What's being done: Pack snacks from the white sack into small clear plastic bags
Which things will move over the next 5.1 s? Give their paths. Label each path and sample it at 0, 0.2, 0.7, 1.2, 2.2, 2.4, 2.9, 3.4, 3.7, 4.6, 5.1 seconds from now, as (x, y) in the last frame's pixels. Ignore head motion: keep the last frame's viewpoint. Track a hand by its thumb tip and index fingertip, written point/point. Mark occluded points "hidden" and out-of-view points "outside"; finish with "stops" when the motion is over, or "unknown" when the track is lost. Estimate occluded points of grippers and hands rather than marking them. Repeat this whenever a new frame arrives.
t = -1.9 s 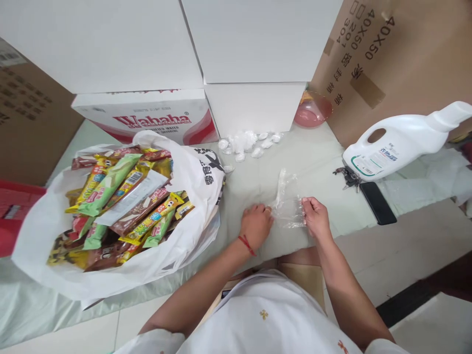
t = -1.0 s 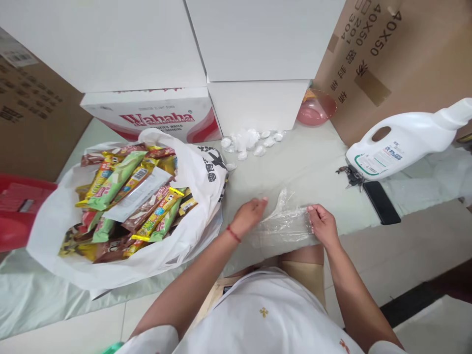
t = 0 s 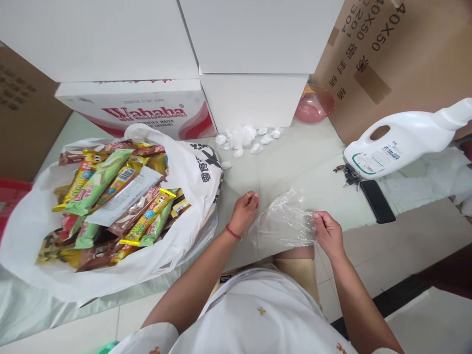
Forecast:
clear plastic bag: (285, 222) (285, 223) (283, 226) (279, 226) (271, 218) (269, 209) (277, 191) (277, 183) (284, 192) (274, 186) (276, 194)
left hand: (261, 193)/(259, 206) (274, 209)/(266, 212) (263, 207)/(259, 218) (249, 206)/(247, 216) (234, 200)/(237, 208) (226, 196)/(233, 202) (250, 176)/(248, 181) (271, 198)/(276, 196) (266, 181)/(261, 171) (254, 180)/(254, 169) (257, 182)/(255, 169)
right hand: (314, 216)/(312, 220) (311, 217)/(308, 221) (310, 221)/(307, 226) (314, 218)/(312, 223) (287, 182)/(286, 188) (293, 174)/(291, 181) (300, 161)/(299, 167) (282, 153)/(285, 160) (290, 148)/(291, 155) (269, 232)/(266, 230) (264, 254)/(261, 261)

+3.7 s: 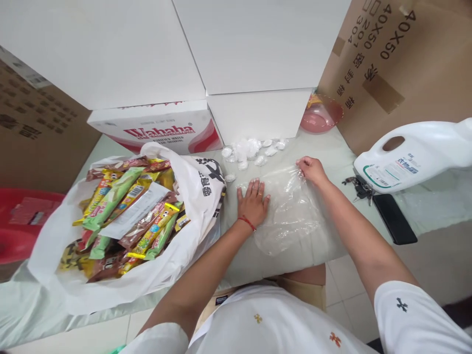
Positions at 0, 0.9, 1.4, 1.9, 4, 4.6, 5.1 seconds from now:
clear plastic bag: (288, 206) (278, 200) (280, 209) (279, 204) (268, 219) stops
left hand: (269, 194)/(266, 183) (258, 193)/(258, 181) (261, 195)/(259, 181) (259, 196)/(259, 182) (261, 196)/(255, 182) (253, 188)/(252, 178) unknown
right hand: (295, 161)/(296, 168) (270, 249)/(268, 247) (265, 274)/(261, 280) (259, 241)/(259, 243) unknown

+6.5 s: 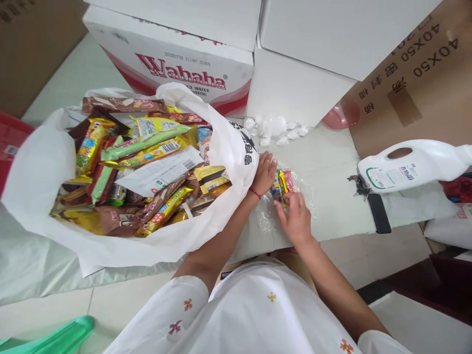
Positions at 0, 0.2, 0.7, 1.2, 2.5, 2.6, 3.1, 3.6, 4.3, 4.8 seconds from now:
clear plastic bag: (286, 199) (286, 199) (280, 199) (290, 190) (287, 191) (287, 192) (291, 196) (293, 193) (288, 188) (290, 190)
bunch of red, yellow and green snack bars: (285, 184) (285, 184) (285, 184) (285, 184) (285, 184) (286, 190) (290, 196) (290, 195) (286, 190) (290, 193)
yellow and blue snack bar: (277, 187) (267, 197) (267, 197) (267, 197) (267, 197) (269, 200) (285, 213) (286, 208) (284, 196) (288, 199)
left hand: (275, 160)/(275, 155) (274, 160)/(275, 156) (272, 163)/(276, 161) (270, 161)/(275, 157) (246, 208)/(266, 193) (248, 210)/(268, 197) (261, 205)/(267, 206) (273, 184)/(272, 187) (269, 167)/(266, 167) (292, 164)/(289, 155)
right hand: (274, 202)/(280, 198) (253, 238)/(262, 222) (294, 193)/(291, 181) (308, 149)/(305, 148) (270, 239)/(268, 242) (280, 241)/(277, 245) (324, 237)/(321, 238) (298, 231)/(298, 226) (310, 202)/(311, 209) (312, 202)/(311, 207)

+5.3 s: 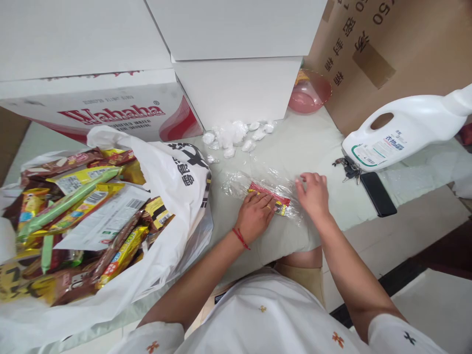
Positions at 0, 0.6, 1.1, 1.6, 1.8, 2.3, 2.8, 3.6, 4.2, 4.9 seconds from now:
clear plastic bag: (267, 193) (257, 190) (265, 195) (265, 196) (264, 197) (254, 193) (263, 194) stops
bunch of red, yellow and green snack bars: (270, 197) (263, 193) (270, 195) (270, 197) (271, 199) (262, 194) (264, 194) (259, 195) stops
yellow and blue snack bar: (276, 206) (258, 197) (271, 201) (273, 204) (274, 206) (259, 200) (258, 197) (257, 193) (258, 193) (262, 192)
left hand: (275, 207)/(278, 201) (262, 197)/(256, 188) (268, 201)/(271, 190) (270, 208)/(273, 195) (272, 211)/(276, 199) (234, 200)/(233, 200) (269, 204)/(276, 200) (271, 216)/(281, 214) (268, 215)/(258, 195) (263, 196)/(263, 190)
right hand: (297, 182)/(299, 179) (269, 205)/(265, 208) (283, 221)/(269, 210) (294, 209)/(297, 189) (289, 211)/(286, 204) (273, 205)/(271, 196) (272, 206)/(272, 193) (282, 213)/(258, 196) (264, 205)/(257, 197) (266, 201)/(267, 196)

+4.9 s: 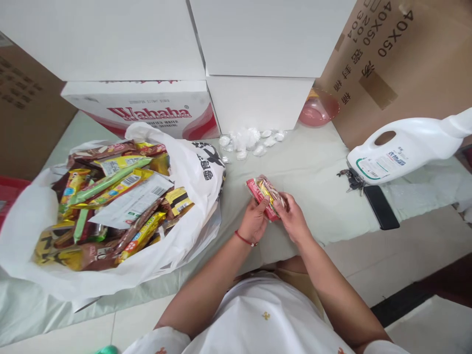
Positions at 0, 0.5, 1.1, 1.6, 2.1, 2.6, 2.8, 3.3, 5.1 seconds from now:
clear plastic bag: (266, 196) (313, 168) (301, 151) stops
bunch of red, yellow and green snack bars: (265, 197) (312, 168) (301, 151) stops
yellow and blue snack bar: (268, 194) (315, 166) (303, 151) (303, 151) (303, 151) (303, 151) (303, 151) (303, 151) hidden
crumpled clear plastic bag: (248, 137) (248, 137) (251, 134) (263, 188) (294, 183) (270, 194) (275, 200) (272, 205) (264, 211)
crumpled plastic bag wad: hidden hidden hidden (251, 185) (247, 167) stops
left hand: (270, 195)/(270, 191) (245, 218)/(246, 221) (240, 222)/(242, 228) (255, 190)/(253, 191) (253, 186)/(238, 172) (263, 186)/(259, 196) (274, 195)/(269, 207) (265, 198)/(264, 215) (255, 211)/(255, 222)
right hand: (273, 200)/(273, 196) (315, 165)/(317, 173) (258, 127)/(259, 132) (270, 189)/(273, 193) (305, 186)/(306, 190) (295, 203)/(296, 211) (278, 209)/(280, 205) (272, 213)/(275, 213) unknown

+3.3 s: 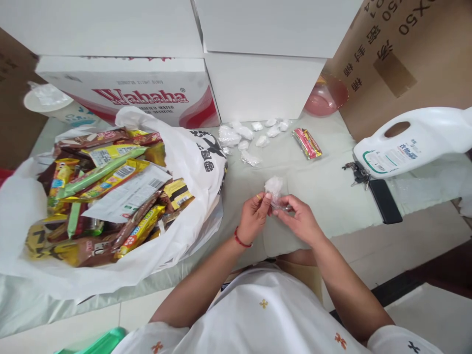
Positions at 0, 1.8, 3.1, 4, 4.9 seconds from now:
crumpled clear plastic bag: (277, 200) (268, 205) (291, 207) (306, 206) (281, 222)
left hand: (271, 193)/(269, 210) (259, 206)/(259, 216) (287, 205)/(286, 214) (287, 204)/(281, 213) (282, 212)/(287, 226)

